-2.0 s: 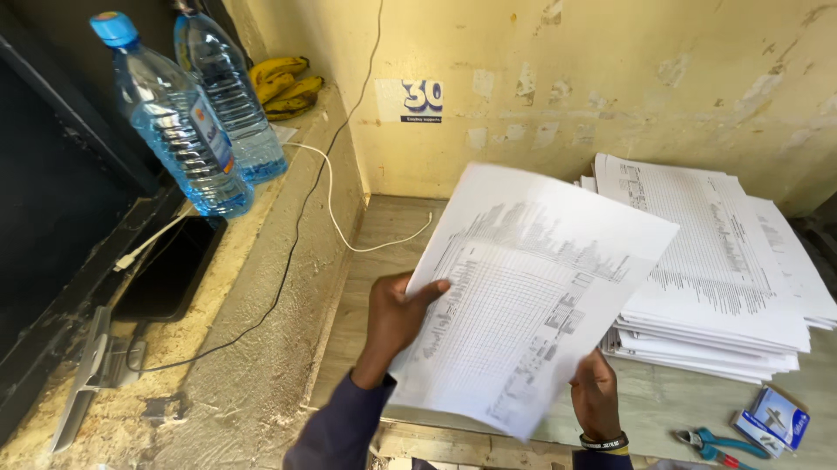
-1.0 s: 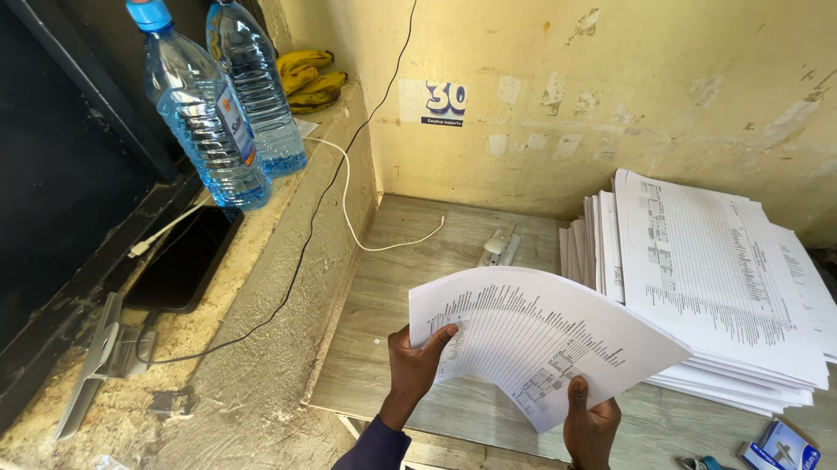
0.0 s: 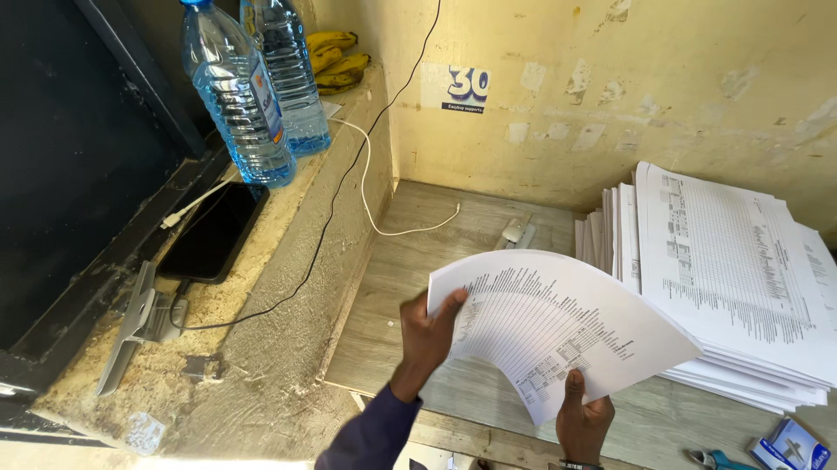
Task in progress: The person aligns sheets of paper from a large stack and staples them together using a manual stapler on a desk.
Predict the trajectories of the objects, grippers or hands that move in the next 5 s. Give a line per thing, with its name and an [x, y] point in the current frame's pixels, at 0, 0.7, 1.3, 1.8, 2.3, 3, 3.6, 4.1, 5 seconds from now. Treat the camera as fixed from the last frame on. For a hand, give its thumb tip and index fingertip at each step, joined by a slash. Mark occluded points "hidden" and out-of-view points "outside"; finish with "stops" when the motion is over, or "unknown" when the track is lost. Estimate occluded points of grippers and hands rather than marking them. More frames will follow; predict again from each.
sheaf of printed paper sheets: [543, 320] [558, 312] [541, 317] [536, 322] [541, 333] [524, 322] [521, 333] [519, 329] [481, 324]
left hand: [464, 292]/[456, 304] [470, 306]/[463, 319] [457, 322]/[456, 318] [472, 274]/[467, 264] [587, 317]/[596, 287] [447, 261]/[420, 267] [426, 311]/[418, 310] [427, 316]/[420, 305] [414, 303]/[381, 299]
right hand: [575, 373]/[572, 367] [592, 364]/[581, 375] [575, 367]/[567, 381] [569, 369]/[566, 364] [567, 365]/[563, 356] [626, 371]/[620, 362] [601, 373]/[605, 369] [590, 373]/[595, 371] [491, 293]/[487, 290]

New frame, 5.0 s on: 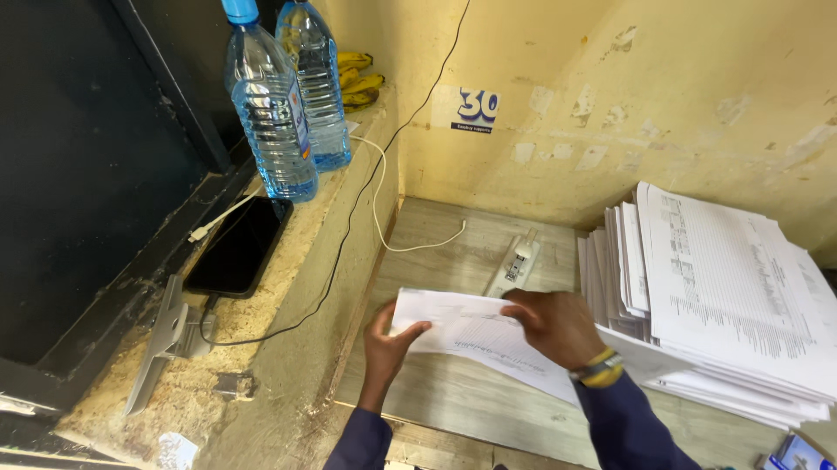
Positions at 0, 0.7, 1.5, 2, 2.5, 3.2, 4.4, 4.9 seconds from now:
sheaf of printed paper sheets: [504, 337] [572, 312] [561, 332] [558, 332] [552, 334] [514, 378] [512, 372] [532, 355]
left hand: [435, 316]/[402, 312] [493, 303]/[482, 307] [491, 339]/[480, 328] [529, 273]/[522, 268] [560, 308]/[568, 284] [445, 370]/[431, 353] [425, 355]/[412, 342] [441, 334]/[424, 340]
right hand: [513, 305]/[508, 303] [638, 355]/[634, 348] [589, 378]/[584, 393] [586, 373]/[581, 372] [583, 370]/[576, 365] [521, 313]/[519, 292] [615, 388]/[611, 379] [639, 393]/[632, 403]

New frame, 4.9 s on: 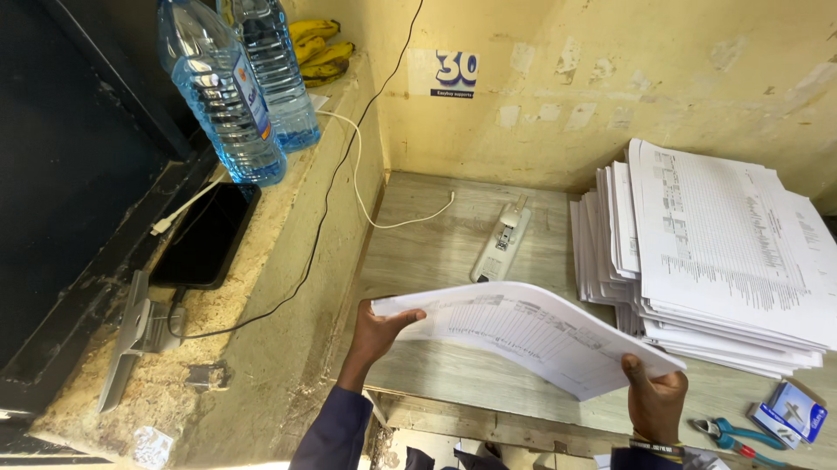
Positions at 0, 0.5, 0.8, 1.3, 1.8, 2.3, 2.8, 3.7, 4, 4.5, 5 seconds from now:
sheaf of printed paper sheets: [521, 326] [521, 328] [523, 321] [527, 320] [511, 316] [498, 284] [569, 269] [554, 306] [555, 303] [548, 306] [541, 310]
left hand: [427, 312]/[410, 319] [425, 314]/[401, 299] [428, 305]/[420, 301] [429, 317]/[422, 309] [431, 316]/[421, 311] [410, 306]/[356, 285] [478, 269]/[478, 264] [476, 316]/[467, 306] [482, 295]/[474, 285] [513, 253]/[521, 250] [560, 285]/[563, 257]
right hand: [628, 357]/[623, 366] [623, 350]/[631, 372] [627, 342]/[628, 343] [615, 350]/[617, 346] [572, 305]/[582, 301] [561, 285]/[561, 288] [638, 314]/[629, 316] [578, 350]/[574, 352] [577, 353]/[573, 349] [574, 351]/[570, 342] [572, 350]/[567, 341]

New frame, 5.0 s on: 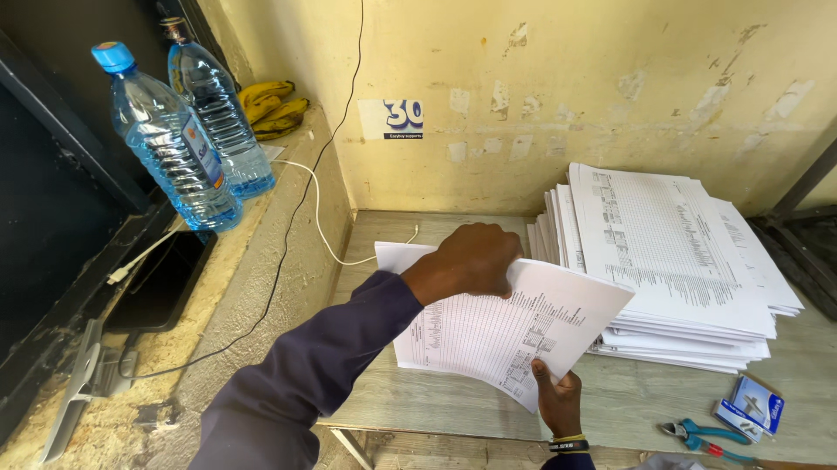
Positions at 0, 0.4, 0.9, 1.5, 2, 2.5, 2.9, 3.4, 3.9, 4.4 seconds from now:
sheaf of printed paper sheets: [497, 326] [489, 303] [483, 309] [485, 327] [485, 338] [489, 327] [487, 337] [482, 334] [410, 364] [415, 352]
left hand: [502, 298]/[503, 272] [464, 271]/[449, 261] [392, 314]/[389, 320] [396, 316]/[384, 321] [397, 335]/[386, 329] [403, 322]/[383, 321] [400, 339]/[389, 329] [401, 335]/[393, 326] [365, 409]/[355, 437] [379, 390]/[363, 419]
right hand: [535, 364]/[532, 356] [584, 383]/[583, 369] [576, 334]/[579, 330] [567, 347]/[574, 336] [556, 370]/[569, 354] [559, 355]/[572, 341] [551, 364]/[562, 352] [556, 350]/[565, 339] [440, 296]/[447, 291] [431, 289]/[443, 264]

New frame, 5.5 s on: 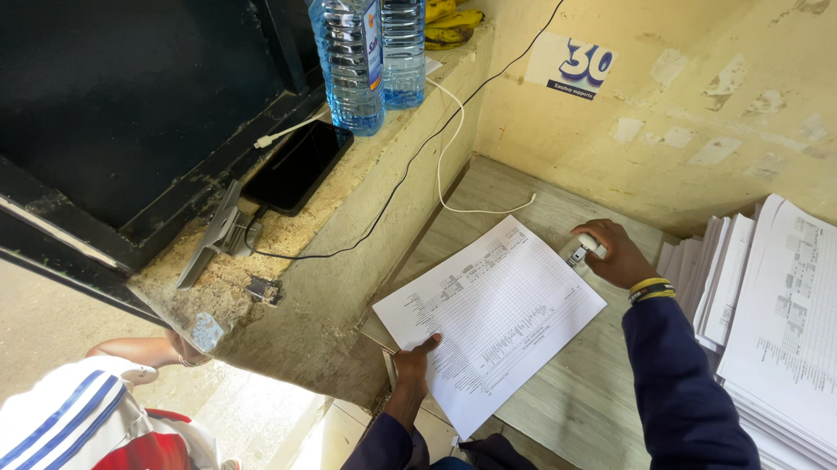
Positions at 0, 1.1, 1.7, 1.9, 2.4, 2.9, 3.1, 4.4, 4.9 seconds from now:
sheaf of printed paper sheets: [489, 320] [489, 336] [488, 342] [486, 344] [489, 340] [488, 338] [488, 337] [486, 336] [489, 349]
white manual stapler: [583, 251] [587, 288] [591, 299] [604, 299] [608, 300] [608, 300] [608, 300] [597, 299] [603, 312]
left hand: [441, 334]/[423, 345] [433, 343]/[421, 345] [431, 348]/[421, 348] [430, 348]/[420, 351] [429, 342]/[417, 338] [429, 342]/[420, 340] [428, 341]/[418, 339] [433, 337]/[417, 350] [430, 354]/[420, 347]
right hand: [589, 255]/[573, 234] [598, 295]/[589, 290] [591, 306]/[581, 294] [608, 313]/[612, 287] [594, 370]/[577, 376] [580, 363]/[577, 367] [580, 362]/[576, 367] [596, 298]/[585, 290] [603, 317]/[593, 305]

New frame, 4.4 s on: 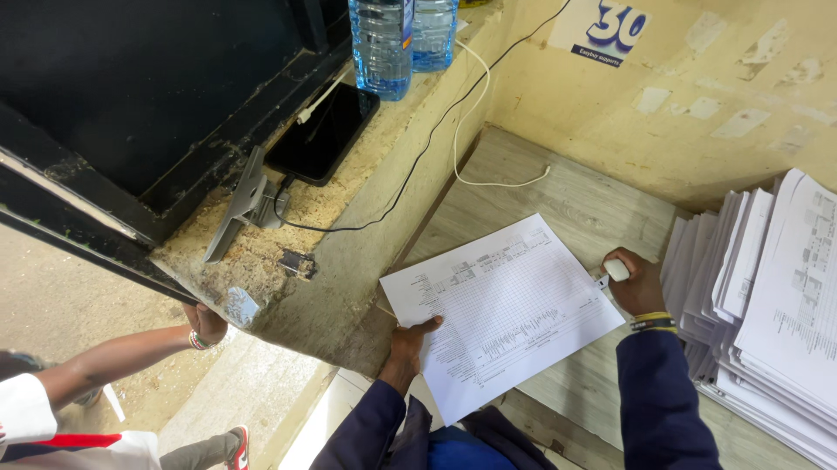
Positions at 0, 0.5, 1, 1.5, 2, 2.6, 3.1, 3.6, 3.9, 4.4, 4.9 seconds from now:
white manual stapler: [612, 274] [618, 287] [631, 285] stops
left hand: [449, 312]/[431, 324] [447, 329]/[435, 322] stops
right hand: [613, 274]/[602, 266] [620, 292]/[610, 281] [603, 356]/[590, 368] [588, 338]/[579, 356] [587, 338]/[579, 356] [584, 334]/[577, 351] [585, 333]/[577, 348] [584, 333]/[576, 350] [584, 334]/[576, 350] [585, 334]/[577, 349] [687, 297]/[662, 305]

